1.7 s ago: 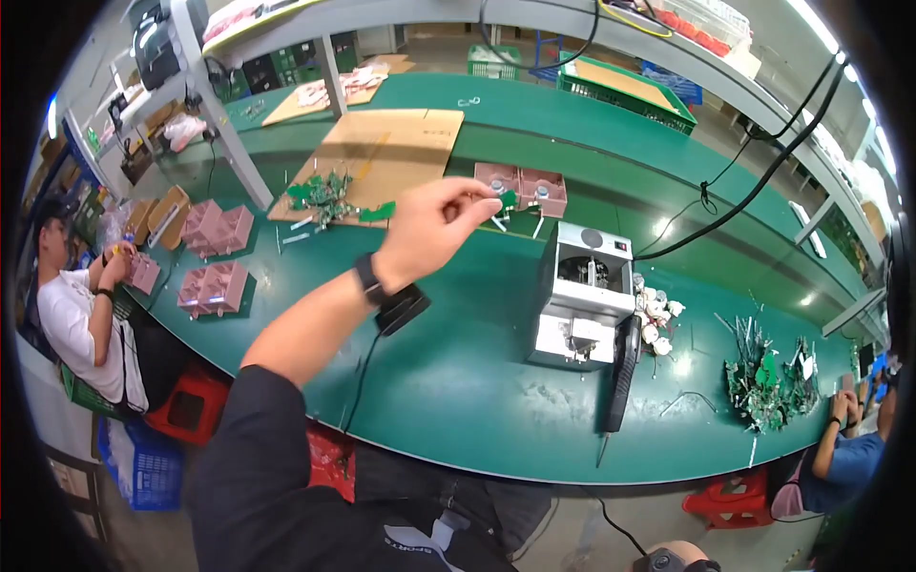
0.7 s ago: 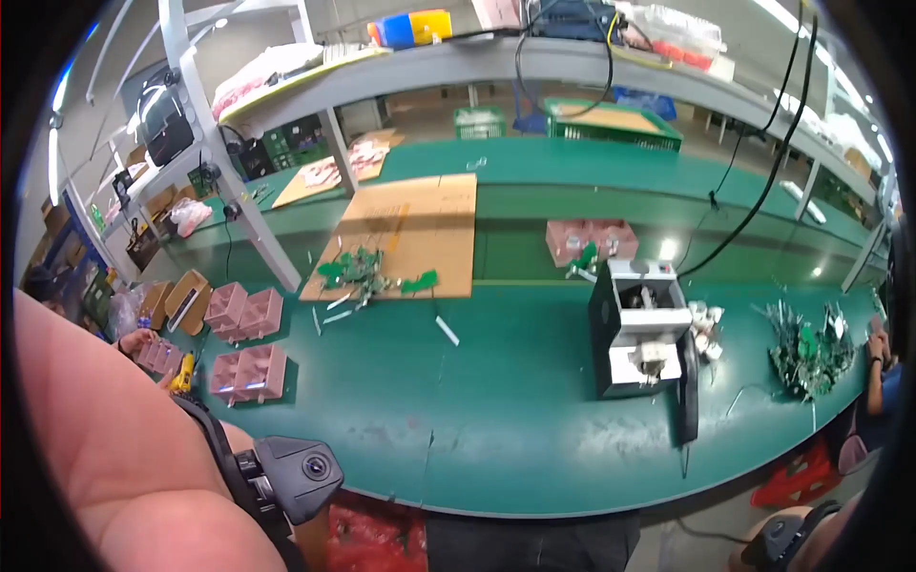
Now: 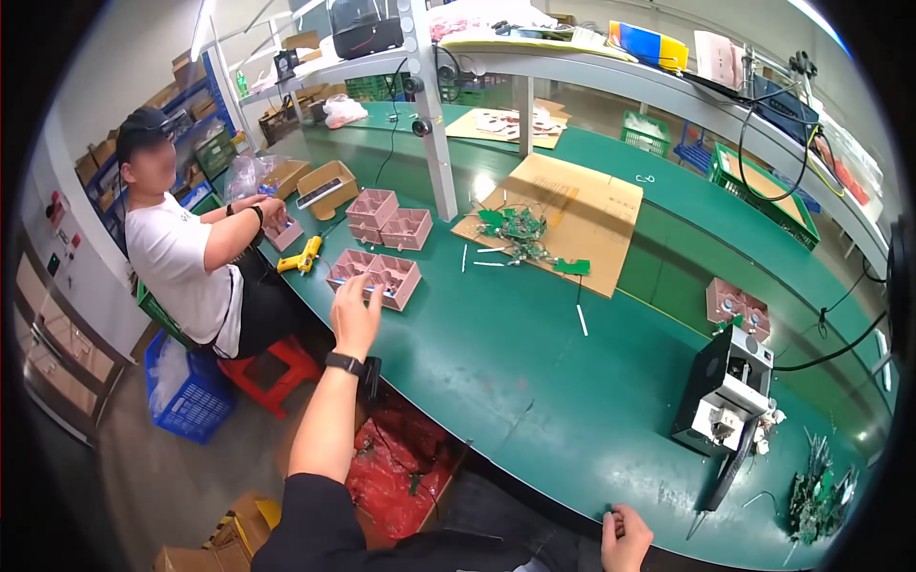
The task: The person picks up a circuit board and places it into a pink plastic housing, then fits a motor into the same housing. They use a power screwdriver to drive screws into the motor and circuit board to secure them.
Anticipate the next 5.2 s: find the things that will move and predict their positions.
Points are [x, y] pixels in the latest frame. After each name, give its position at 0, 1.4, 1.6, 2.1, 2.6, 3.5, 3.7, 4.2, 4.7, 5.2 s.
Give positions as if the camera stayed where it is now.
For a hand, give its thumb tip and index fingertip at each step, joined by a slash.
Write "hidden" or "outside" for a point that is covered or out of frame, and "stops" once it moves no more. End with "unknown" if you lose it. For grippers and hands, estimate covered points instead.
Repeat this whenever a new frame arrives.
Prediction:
pink plastic housing: [353, 272] [593, 429] stops
pink plastic housing: [395, 282] [644, 451] stops
green circuit board: hidden hidden hidden hidden hidden [559, 339] [580, 334] [637, 486] [593, 517] [584, 521]
tangled bunch of circuit boards: [518, 233] [518, 233] [518, 233] [518, 226] [530, 246] [541, 276] [536, 268] stops
left hand: [383, 288]/[371, 274] [610, 448]/[615, 427] [571, 273]/[572, 266] [529, 248]/[535, 245] [536, 207]/[533, 194] [551, 318]/[545, 304] [567, 311]/[567, 295] [613, 476]/[623, 462] [547, 488]/[549, 460] [554, 458]/[577, 383]
right hand: [601, 523]/[614, 511] [655, 514]/[662, 510] [649, 514]/[654, 510] [644, 514]/[649, 511] [643, 509]/[646, 508] [644, 504]/[648, 503] [645, 506]/[649, 505] [622, 508]/[646, 492] [592, 526]/[609, 518] [587, 530]/[605, 523]

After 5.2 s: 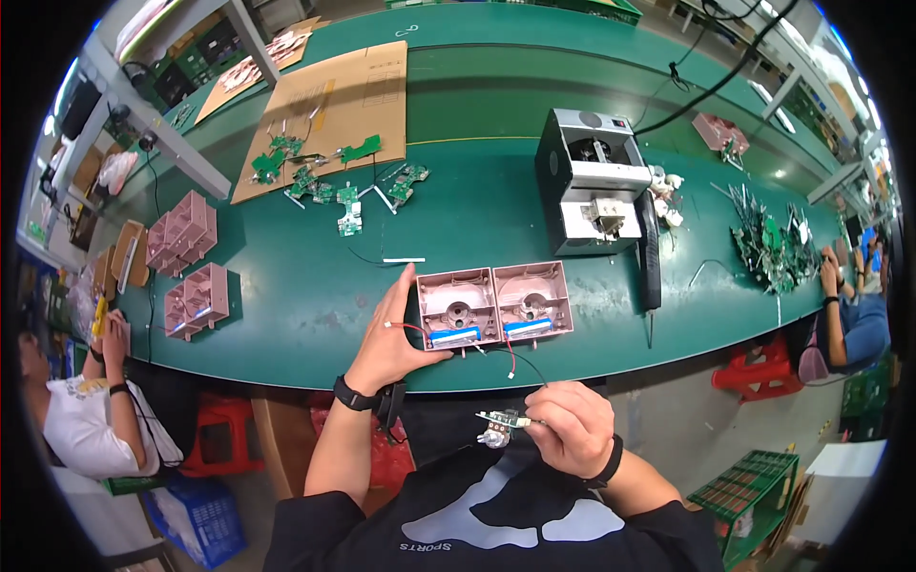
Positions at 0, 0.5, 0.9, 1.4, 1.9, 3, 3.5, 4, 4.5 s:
pink plastic housing: [458, 309] [463, 331] [466, 343] [439, 352] [430, 350] [430, 306] [442, 302] stops
green circuit board: [502, 423] [494, 430] [462, 427] [446, 436] [444, 423] [439, 362] [452, 356] stops
green circuit board: [349, 210] [349, 210] [349, 210] [349, 210] [349, 210] [349, 210] [349, 210] [349, 211] [433, 255]
left hand: [449, 354]/[416, 268] [444, 365]/[418, 286] [447, 379]/[414, 295] [444, 406]/[360, 300] [437, 407]/[357, 302] [418, 351]/[431, 323] [422, 349]/[435, 312] [348, 226]/[333, 214] [420, 293]/[415, 277]
right hand: [521, 420]/[532, 407] [516, 426]/[527, 414] [492, 425]/[500, 414] [478, 463]/[472, 458] [462, 418]/[451, 410] [462, 401]/[460, 385] [503, 430]/[503, 411] [487, 445]/[489, 421] [532, 400]/[534, 364]

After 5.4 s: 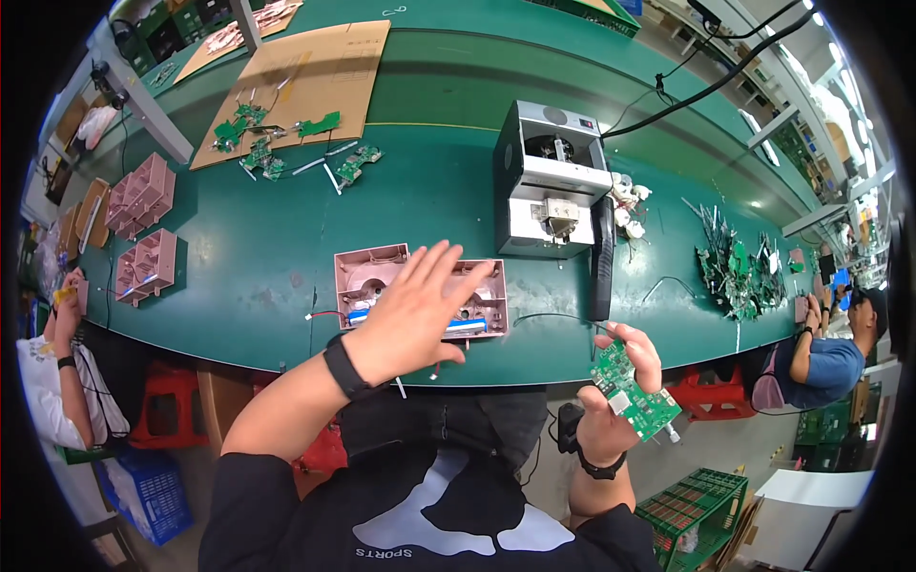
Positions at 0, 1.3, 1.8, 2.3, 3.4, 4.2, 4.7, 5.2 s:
pink plastic housing: [474, 299] [485, 313] [478, 349] [477, 298] [462, 271] [453, 270] stops
green circuit board: [634, 393] [487, 445] [467, 432] [454, 369] [454, 327] stops
left hand: [455, 331]/[482, 258] [460, 369]/[480, 332] [448, 400]/[474, 371] [454, 347]/[473, 319] [431, 333]/[446, 288] [455, 417]/[460, 388] [466, 435]/[473, 411] [462, 433]/[469, 410]
right hand: [568, 404]/[621, 340] [473, 413]/[474, 400] [491, 357]/[506, 322] [476, 362]/[479, 357] [634, 241]/[638, 229] [693, 171]/[684, 171] [647, 217]/[652, 208] [666, 295]/[680, 280]

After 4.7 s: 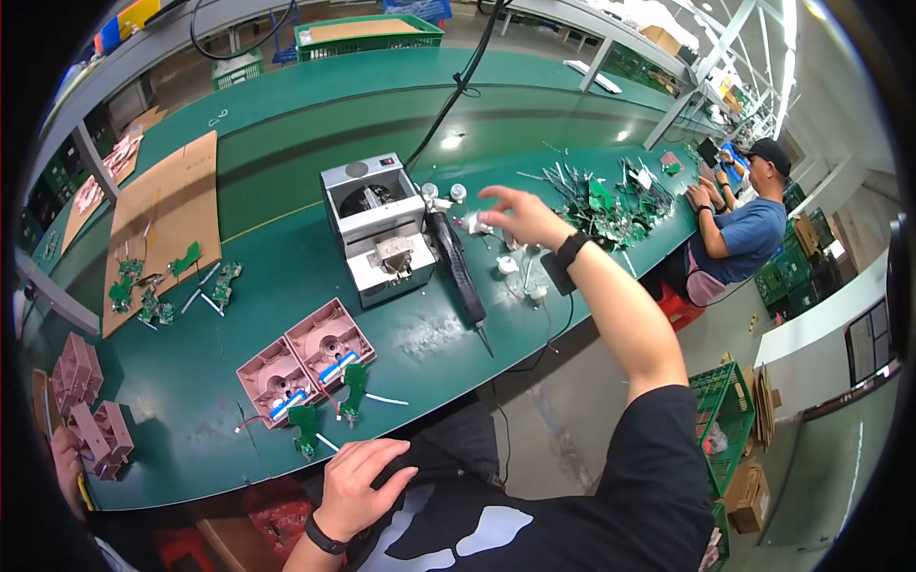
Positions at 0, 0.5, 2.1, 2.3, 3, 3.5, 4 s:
small white and silver motor: hidden hidden [410, 435] [397, 435] [342, 349] [342, 349] hidden
small white and silver motor: hidden hidden [388, 451] [386, 460] [364, 461] [350, 475] [362, 440]
left hand: [411, 473]/[403, 451] [408, 473]/[402, 451] [417, 445]/[417, 416] [412, 450]/[395, 419] [389, 449]/[371, 432] [374, 469]/[360, 447] [376, 458]/[367, 413]
right hand: [483, 213]/[488, 201] [538, 268]/[546, 248] [412, 417]/[405, 405] [401, 446]/[395, 428] [350, 355]/[335, 339] [357, 349]/[339, 337] [390, 347]/[363, 327]

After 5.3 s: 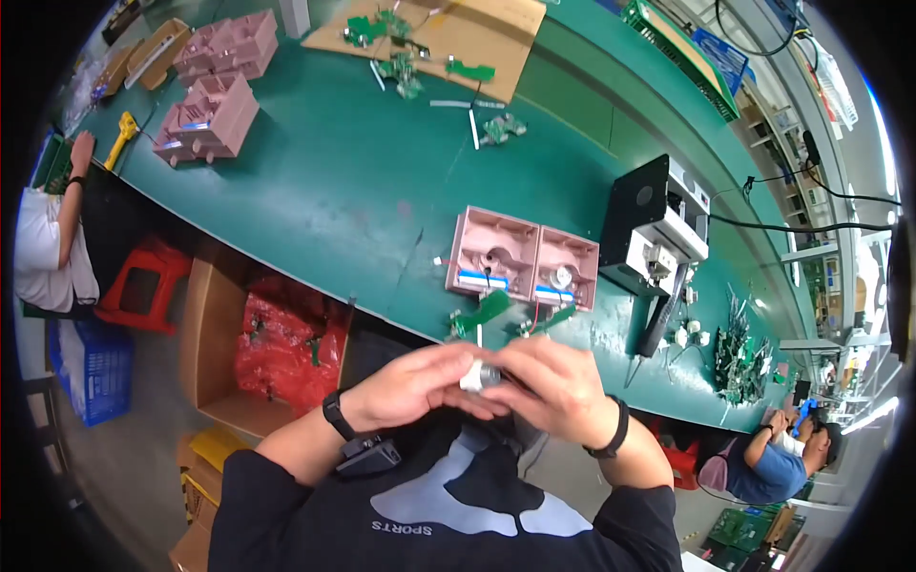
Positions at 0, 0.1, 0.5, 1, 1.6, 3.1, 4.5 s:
pink plastic housing: [494, 255] [494, 255] [494, 255] [480, 254] [493, 258] [475, 253] [496, 259]
small white and silver motor: [479, 375] [481, 373] [524, 279] [500, 262] [493, 261] [474, 260] [494, 267]
black power screwdriver: [660, 317] [660, 317] [660, 317] [660, 317] [660, 317] [726, 332] [700, 281]
left hand: [464, 351]/[501, 351] [463, 351]/[497, 353] [446, 299]/[452, 279] [477, 216]/[487, 199] [494, 219]/[497, 208] [473, 258]/[476, 213] [493, 263]/[496, 221]
right hand: [491, 390]/[497, 356] [491, 389]/[496, 354] [521, 303]/[535, 273] [503, 275]/[509, 248] [516, 289]/[503, 264] [725, 310]/[731, 308] [679, 254]/[684, 250]

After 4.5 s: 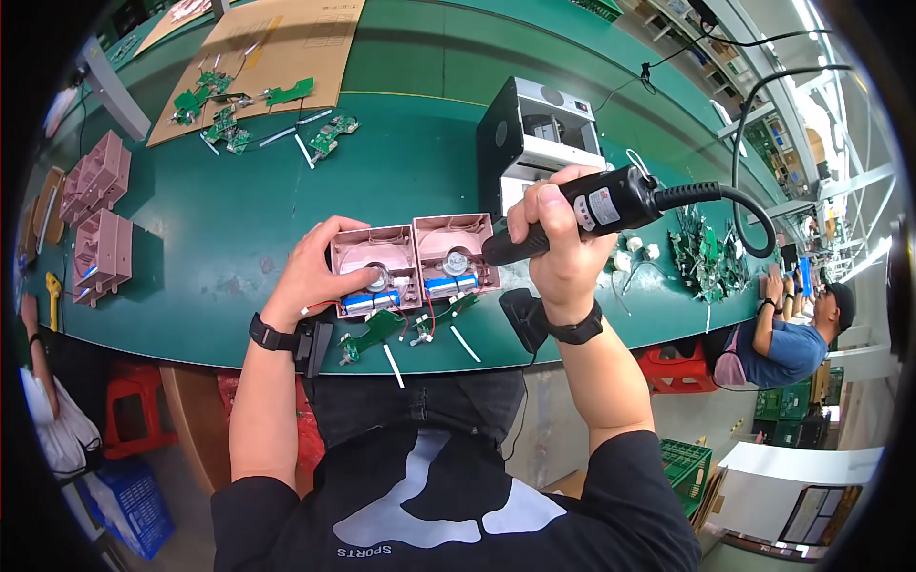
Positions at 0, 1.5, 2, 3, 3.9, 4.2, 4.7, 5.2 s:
pink plastic housing: [375, 269] hidden [444, 285] [447, 286] [448, 285] [453, 285] stops
small white and silver motor: [375, 277] hidden [444, 291] [448, 293] [447, 292] [448, 291] stops
black power screwdriver: [575, 214] [668, 186] [621, 267] [668, 184] [598, 284] [605, 295] [596, 305] [558, 290]
right hand: [542, 191]/[553, 181] [661, 150]/[658, 147] [596, 247]/[605, 226] [673, 143]/[667, 142] [620, 270]/[609, 231] [645, 290]/[629, 242] [642, 297]/[626, 247] [561, 274]/[569, 244]

